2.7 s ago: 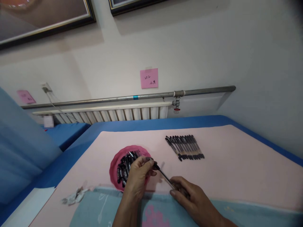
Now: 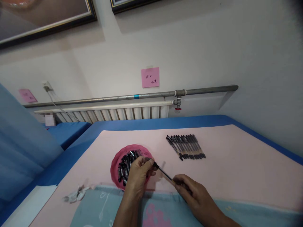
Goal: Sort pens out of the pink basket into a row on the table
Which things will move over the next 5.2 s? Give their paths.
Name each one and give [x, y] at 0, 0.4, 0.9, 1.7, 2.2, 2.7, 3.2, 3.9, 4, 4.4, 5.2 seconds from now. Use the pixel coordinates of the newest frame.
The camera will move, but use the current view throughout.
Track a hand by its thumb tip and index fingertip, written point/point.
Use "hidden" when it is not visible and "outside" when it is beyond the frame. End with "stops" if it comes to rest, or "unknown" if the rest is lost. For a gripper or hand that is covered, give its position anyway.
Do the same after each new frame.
clear pen with black grip: [169, 177] [167, 179] [171, 170] [170, 169] [170, 170] [162, 183] [163, 182] [164, 180] [165, 181] [189, 146] hidden
black and clear pen cap: hidden hidden hidden hidden hidden [137, 161] [138, 160] [152, 167] [154, 168] [183, 136] hidden
left hand: [155, 159]/[152, 163] [156, 159]/[154, 162] [129, 152]/[128, 154] [128, 166]/[130, 167] [131, 168]/[130, 160] [136, 156]/[133, 152] [138, 155]/[134, 152] [152, 161]/[147, 158] [154, 162]/[149, 159] [146, 157]/[143, 153] [129, 154]/[128, 154]
right hand: [176, 182]/[173, 185] [175, 185]/[173, 189] [176, 180]/[175, 180] [176, 179]/[175, 180] [176, 180]/[175, 182] [173, 190]/[169, 192] [173, 188]/[170, 191] [175, 190]/[171, 190] [174, 190]/[171, 190] [194, 158]/[192, 157] [176, 177]/[172, 179]

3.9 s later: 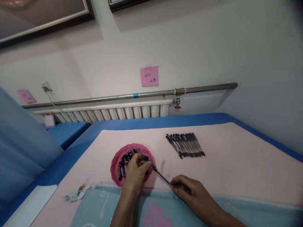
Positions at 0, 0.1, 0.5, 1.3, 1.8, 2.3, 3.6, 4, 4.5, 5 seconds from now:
clear pen with black grip: [164, 178] [165, 179] [189, 144] hidden hidden hidden hidden hidden hidden hidden
clear pen barrel: hidden hidden hidden hidden hidden hidden [158, 166] [171, 165] [176, 171] [173, 173]
black and clear pen cap: [151, 165] [154, 166] [182, 134] hidden hidden hidden hidden hidden hidden hidden
left hand: [152, 160]/[147, 157] [153, 160]/[149, 158] [145, 156]/[143, 152] [128, 153]/[128, 153] [131, 161]/[132, 157] [136, 162]/[137, 161] [151, 164]/[152, 165] [167, 174]/[168, 174] [130, 158]/[133, 156] [138, 165]/[136, 165]
right hand: [174, 188]/[171, 188] [174, 188]/[171, 188] [193, 156]/[192, 155] [175, 175]/[172, 177] [172, 179]/[170, 184] [173, 180]/[170, 184] [170, 171]/[166, 170] [169, 168]/[166, 169] [174, 163]/[176, 170] [171, 167]/[174, 173]

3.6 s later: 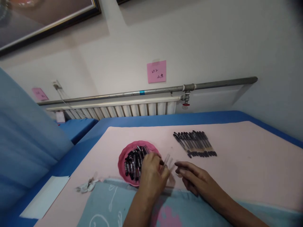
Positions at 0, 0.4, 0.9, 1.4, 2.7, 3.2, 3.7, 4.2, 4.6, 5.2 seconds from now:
clear pen barrel: [165, 164] [179, 163] [185, 170] [182, 172] [180, 173] [180, 173] [180, 174] [176, 183] [174, 184] [174, 185]
left hand: [159, 162]/[160, 163] [175, 172]/[177, 173] [137, 155]/[140, 153] [145, 162]/[143, 162] [145, 160]/[143, 161] [147, 159]/[144, 160] [141, 156]/[142, 161] [155, 153]/[152, 154] [158, 154]/[154, 155] [159, 154]/[155, 156]
right hand: [179, 169]/[174, 169] [178, 167]/[174, 167] [183, 162]/[184, 169] [179, 166]/[183, 172] [178, 169]/[182, 175] [177, 169]/[181, 175] [177, 169]/[181, 175] [173, 182]/[175, 188] [171, 183]/[174, 189] [171, 184]/[174, 189]

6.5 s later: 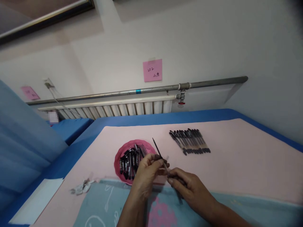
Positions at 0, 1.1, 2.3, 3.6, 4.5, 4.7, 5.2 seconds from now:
clear pen barrel: [172, 180] [173, 176] [188, 160] stops
thin black ink refill: [159, 153] [173, 168] hidden hidden hidden hidden hidden
small black pen end plug: hidden hidden [164, 165] [172, 169] stops
left hand: [164, 157]/[161, 158] [139, 161]/[141, 161] [165, 165]/[165, 162] [174, 169]/[172, 168] stops
right hand: [169, 178]/[169, 182] [171, 176]/[173, 176] [187, 159]/[186, 159] [185, 159]/[183, 160] [183, 160]/[182, 164] [183, 161]/[180, 160] [183, 159]/[182, 162]

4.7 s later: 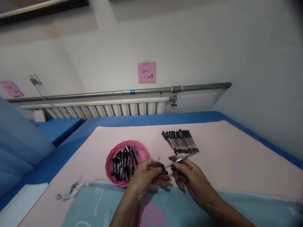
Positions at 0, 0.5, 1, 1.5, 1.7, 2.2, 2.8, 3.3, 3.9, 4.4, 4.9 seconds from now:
clear pen barrel: [180, 160] [180, 161] [179, 160] [179, 159] [180, 158] [177, 158] [175, 160] [168, 167] [157, 179] [158, 180] [159, 180]
small black pen end plug: [163, 168] [164, 168] [164, 169] [164, 169] [168, 171] [167, 169] [166, 171] [169, 189] [171, 203] stops
black rubber pen grip: hidden hidden hidden hidden hidden hidden hidden [140, 158] [143, 157] [146, 161] [149, 163]
left hand: [165, 167]/[162, 166] [165, 167]/[162, 166] [166, 167]/[163, 167] [167, 168]/[164, 167] [169, 171]/[165, 170] [145, 158]/[148, 159] [138, 167]/[136, 164] [143, 156]/[142, 156] [143, 155]/[141, 154] [147, 157]/[145, 157] [152, 159]/[149, 160]
right hand: [173, 160]/[170, 160] [173, 159]/[172, 162] [171, 160]/[171, 165] [170, 162]/[169, 162] [170, 160]/[173, 167] [170, 158]/[174, 166] [169, 159]/[172, 168] [164, 170]/[166, 178] [157, 185]/[161, 194] [157, 184]/[162, 193] [157, 184]/[164, 192]

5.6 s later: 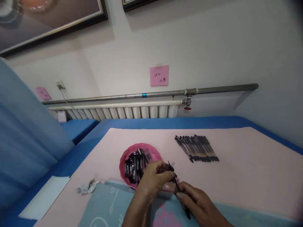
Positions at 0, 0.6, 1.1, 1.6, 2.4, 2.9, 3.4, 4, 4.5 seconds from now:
clear pen barrel: [179, 191] [178, 177] [177, 178] [176, 178] [170, 184] [171, 185] [173, 184] stops
small black pen end plug: [188, 216] [186, 200] [185, 202] [184, 202] hidden hidden hidden hidden hidden
black rubber pen grip: [172, 172] [174, 159] [171, 161] [170, 162] [162, 171] [162, 172] [164, 170] [165, 168] [167, 166]
left hand: [175, 172]/[173, 172] [125, 150]/[127, 147] [132, 152]/[134, 152] [135, 151]/[136, 150] [156, 164]/[154, 161] [157, 162]/[157, 159] [162, 161]/[160, 157] [165, 159]/[161, 154] [166, 157]/[164, 155]
right hand: [176, 190]/[181, 201] [174, 175]/[180, 186] [173, 178]/[179, 188] [173, 179]/[179, 188] [169, 187]/[172, 196] [170, 188]/[173, 197] [171, 185]/[174, 195] [172, 183]/[176, 194] [173, 180]/[174, 192]

